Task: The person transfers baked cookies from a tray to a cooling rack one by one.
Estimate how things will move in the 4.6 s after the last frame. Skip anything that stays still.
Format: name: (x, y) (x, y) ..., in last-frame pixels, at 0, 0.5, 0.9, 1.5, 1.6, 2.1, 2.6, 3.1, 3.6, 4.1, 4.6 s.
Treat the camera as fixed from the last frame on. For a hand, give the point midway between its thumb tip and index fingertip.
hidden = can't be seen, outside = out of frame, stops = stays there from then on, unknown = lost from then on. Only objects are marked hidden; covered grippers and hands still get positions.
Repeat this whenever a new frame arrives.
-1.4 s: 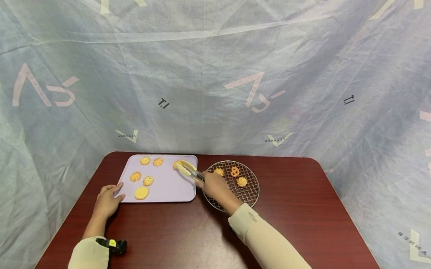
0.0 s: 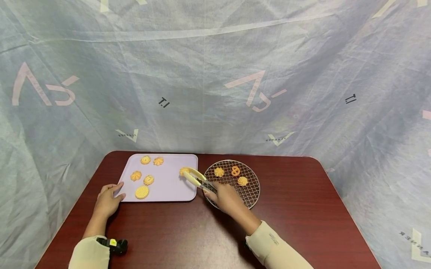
metal tongs with pale yellow tips: (202, 183) (210, 186) (218, 189) (229, 192) (231, 192) (233, 194) (232, 194) (234, 195) (232, 194) (227, 193) (223, 192)
golden flower-shaped cookie: (185, 172) (191, 173) (199, 175) (209, 177) (211, 177) (213, 179) stops
right hand: (208, 190) (216, 195) (223, 197) (234, 199) (235, 201) (237, 202) (238, 205) (239, 205) (238, 207) (233, 204) (229, 199)

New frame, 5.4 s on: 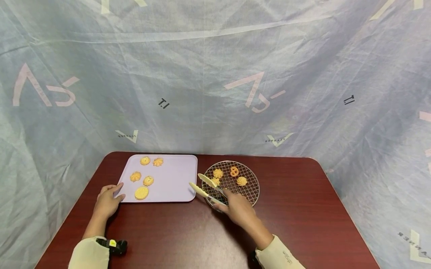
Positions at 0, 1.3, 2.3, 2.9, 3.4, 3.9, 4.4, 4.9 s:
metal tongs with pale yellow tips: (213, 193) (196, 194) (186, 193) (179, 191) (176, 189) (170, 187) (166, 186) (165, 186)
right hand: (218, 199) (201, 200) (192, 201) (185, 199) (181, 194) (176, 192) (172, 190) (172, 193)

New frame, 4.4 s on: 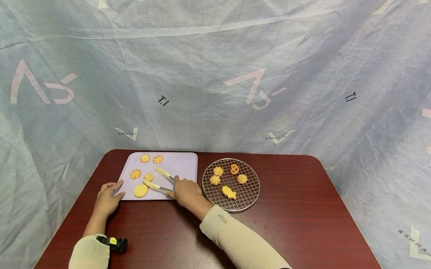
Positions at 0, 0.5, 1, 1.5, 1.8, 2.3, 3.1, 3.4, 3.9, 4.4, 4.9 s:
metal tongs with pale yellow tips: (166, 184) (166, 184) (169, 184) (171, 186) (172, 187) (175, 188) (184, 192) (192, 195) (205, 196) (217, 199) (228, 203)
round cookie with dark specks: (149, 178) (151, 175) (153, 175) (155, 176) (156, 177) (158, 179) (165, 181) (171, 183) (185, 182) (195, 184) (206, 187)
right hand: (172, 188) (173, 191) (175, 192) (176, 193) (178, 195) (180, 195) (190, 200) (196, 202) (210, 202) (221, 204) (233, 207)

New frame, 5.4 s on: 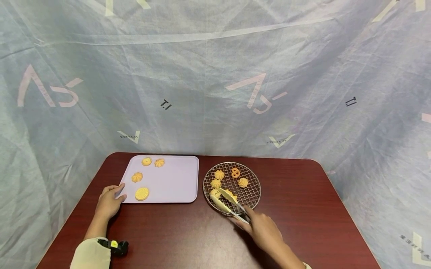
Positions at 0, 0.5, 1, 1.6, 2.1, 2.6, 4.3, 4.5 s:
metal tongs with pale yellow tips: (236, 208) (236, 209) (236, 210) (236, 209) (231, 208) (223, 206) (192, 199) (188, 199)
right hand: (240, 214) (240, 216) (241, 215) (242, 215) (236, 212) (228, 211) (198, 206) (194, 205)

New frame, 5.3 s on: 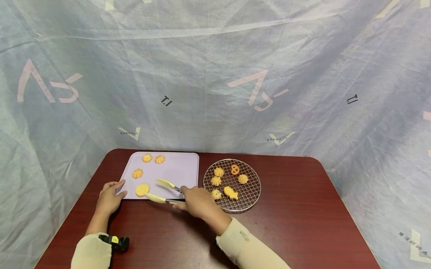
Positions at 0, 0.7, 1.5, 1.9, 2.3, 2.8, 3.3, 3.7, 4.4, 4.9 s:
metal tongs with pale yellow tips: (173, 196) (163, 193) (159, 191) (160, 192) (161, 191) (164, 190) (167, 190) (169, 191) (176, 191) (184, 191)
plain round yellow cookie: (142, 190) (142, 190) (144, 187) (145, 187) (146, 185) (150, 182) (152, 182) (154, 182) (161, 182) (169, 181)
right hand: (179, 202) (168, 200) (165, 199) (166, 200) (167, 200) (170, 198) (173, 197) (175, 198) (182, 199) (189, 198)

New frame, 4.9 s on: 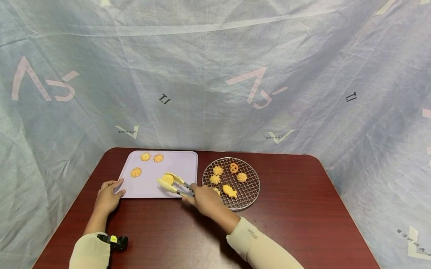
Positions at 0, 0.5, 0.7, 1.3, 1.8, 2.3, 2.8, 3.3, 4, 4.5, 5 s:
metal tongs with pale yellow tips: (183, 190) (191, 190) (195, 190) (208, 188) (219, 187) (232, 187) (239, 189) (241, 188) (241, 187) (242, 185) (238, 185)
plain round yellow cookie: (168, 179) (176, 179) (180, 178) (193, 177) (204, 175) (218, 175) (226, 176) stops
right hand: (188, 197) (196, 197) (199, 197) (212, 195) (223, 192) (236, 194) (244, 192) (246, 192) (246, 191) (246, 190) (243, 189)

